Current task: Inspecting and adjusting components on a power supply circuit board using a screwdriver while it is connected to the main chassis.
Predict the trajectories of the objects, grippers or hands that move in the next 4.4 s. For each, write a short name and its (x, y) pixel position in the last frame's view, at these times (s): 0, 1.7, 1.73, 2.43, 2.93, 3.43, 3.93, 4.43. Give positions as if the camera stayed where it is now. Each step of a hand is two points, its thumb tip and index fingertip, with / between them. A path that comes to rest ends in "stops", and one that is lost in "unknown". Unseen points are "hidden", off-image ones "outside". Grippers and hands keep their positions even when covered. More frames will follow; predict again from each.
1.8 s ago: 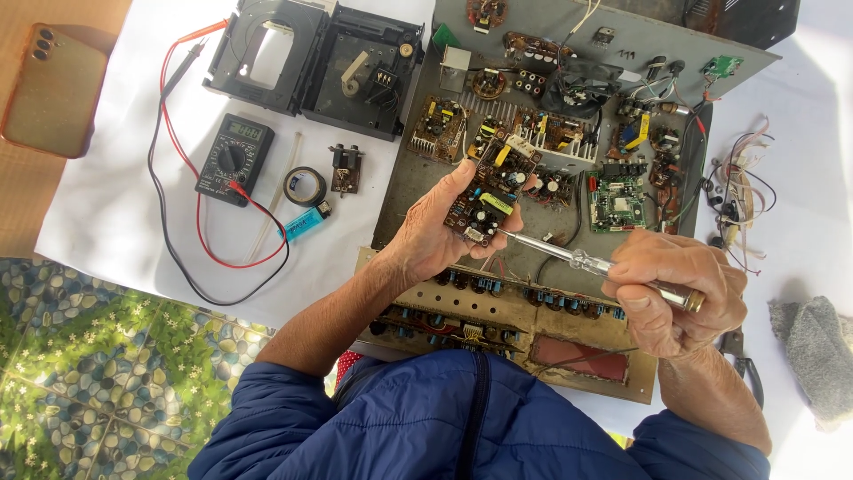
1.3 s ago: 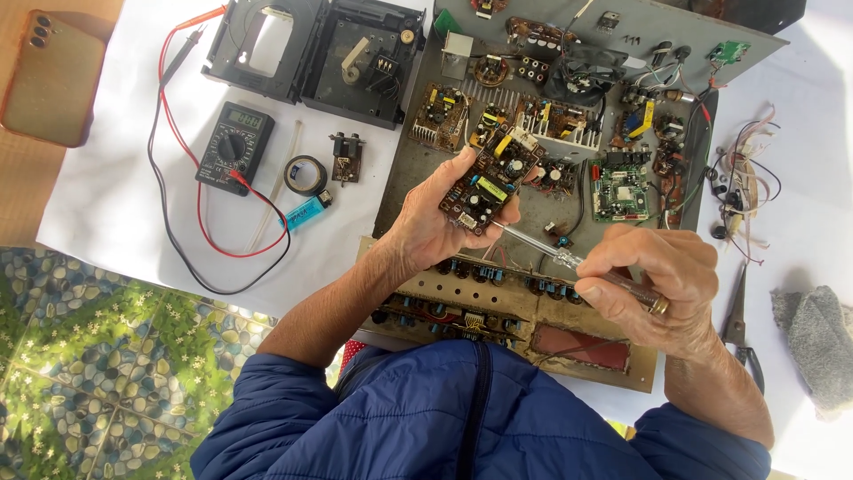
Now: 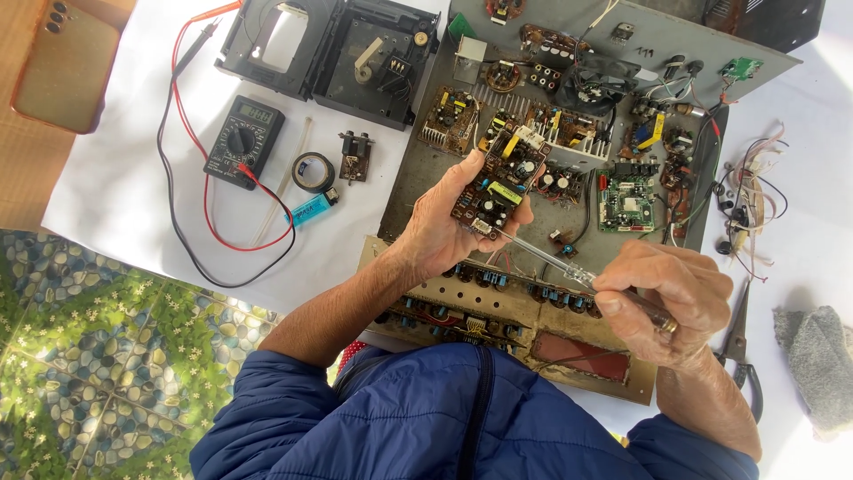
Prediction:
small power supply circuit board: (500, 183) (502, 183) (502, 184) (487, 174) (499, 185) (499, 185) (541, 94) (565, 52)
clear-handled screwdriver: (586, 279) (559, 294) (560, 295) (580, 282) (571, 281) (579, 277) (631, 180) (661, 131)
left hand: (478, 154)/(534, 177) (480, 174)/(509, 156) (483, 175)/(523, 162) (456, 175)/(465, 143) (465, 187)/(471, 150) (469, 179)/(481, 149) (539, 97)/(569, 75) (565, 74)/(561, 65)
right hand: (602, 290)/(601, 281) (540, 307)/(560, 301) (539, 306)/(558, 298) (588, 295)/(593, 283) (562, 294)/(576, 285) (574, 280)/(583, 276) (613, 180)/(642, 176) (645, 129)/(669, 134)

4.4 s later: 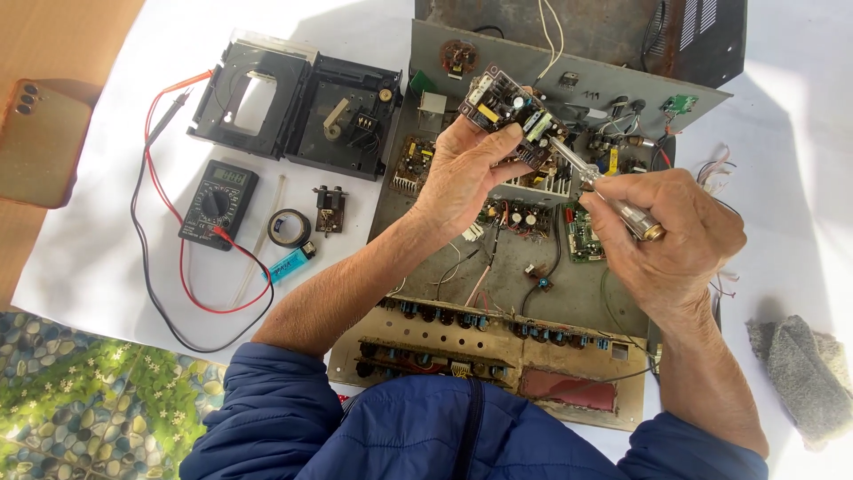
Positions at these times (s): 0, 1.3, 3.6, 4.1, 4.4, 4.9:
small power supply circuit board: (510, 116) (484, 112) hidden hidden hidden (768, 304)
clear-handled screwdriver: (602, 185) (593, 192) hidden hidden hidden (708, 302)
smartphone in orange case: (40, 143) (40, 143) (50, 127) (28, 144) (124, 238) (254, 429)
left hand: (513, 135)/(509, 128) (501, 142)/(493, 92) (53, 172)/(50, 185) (9, 181)/(6, 187) (64, 214)/(98, 220) (222, 394)/(240, 377)
right hand: (589, 184)/(609, 188) (598, 209)/(624, 197) unknown

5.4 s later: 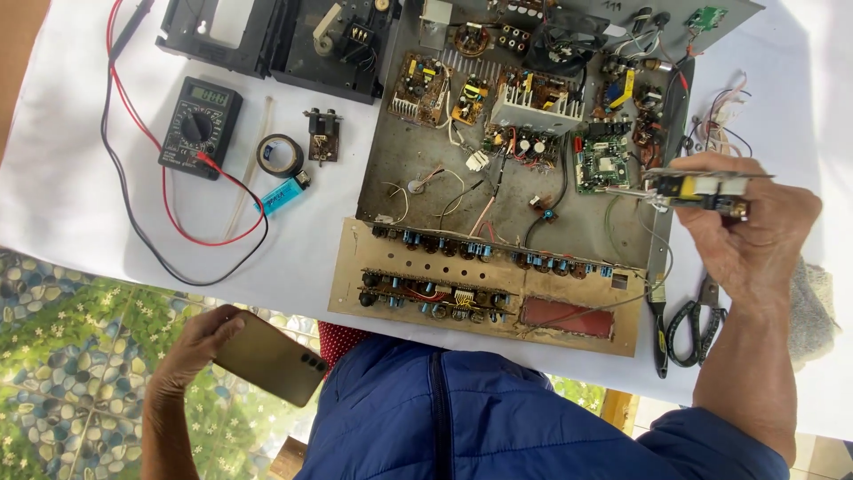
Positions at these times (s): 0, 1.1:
small power supply circuit board: (706, 191) (627, 185)
clear-handled screwdriver: (660, 199) (636, 199)
smartphone in orange case: (268, 357) (330, 363)
left hand: (242, 325)/(254, 327) (321, 370)/(325, 364)
right hand: (669, 199)/(675, 195) (625, 193)/(625, 177)

